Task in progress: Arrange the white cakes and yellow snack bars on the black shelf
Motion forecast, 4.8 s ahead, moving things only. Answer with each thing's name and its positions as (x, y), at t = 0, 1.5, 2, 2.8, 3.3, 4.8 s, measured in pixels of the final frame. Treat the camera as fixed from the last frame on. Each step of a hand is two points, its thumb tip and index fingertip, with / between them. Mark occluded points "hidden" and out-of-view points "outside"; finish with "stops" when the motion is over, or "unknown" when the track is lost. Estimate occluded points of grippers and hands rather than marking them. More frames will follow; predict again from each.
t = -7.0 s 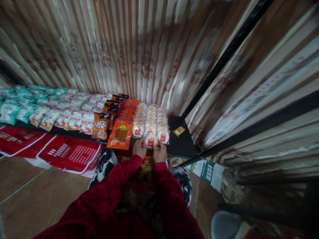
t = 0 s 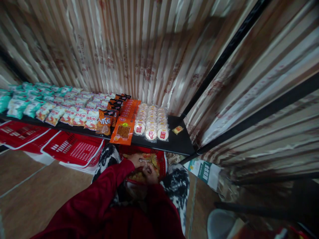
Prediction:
wrapped round white cake with red label: hidden (144, 156) (142, 144) (139, 135) (139, 132) (139, 131)
left hand: (144, 163)/(145, 162) (137, 154)/(139, 153) (134, 148)/(137, 144) (134, 140)/(135, 134) (134, 138)/(135, 133) (135, 140)/(138, 136)
right hand: (143, 169)/(144, 164) (146, 160)/(149, 156) (145, 149)/(149, 147) (143, 141)/(145, 139) (143, 140)/(143, 136) (143, 143)/(141, 137)

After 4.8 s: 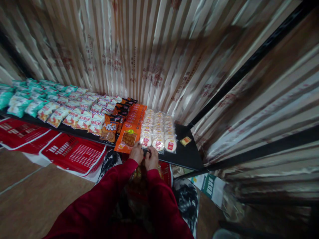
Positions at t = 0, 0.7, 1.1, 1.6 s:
left hand: (141, 150)/(144, 146) (143, 151)/(144, 146) (143, 152)/(145, 147) (144, 157)/(147, 154)

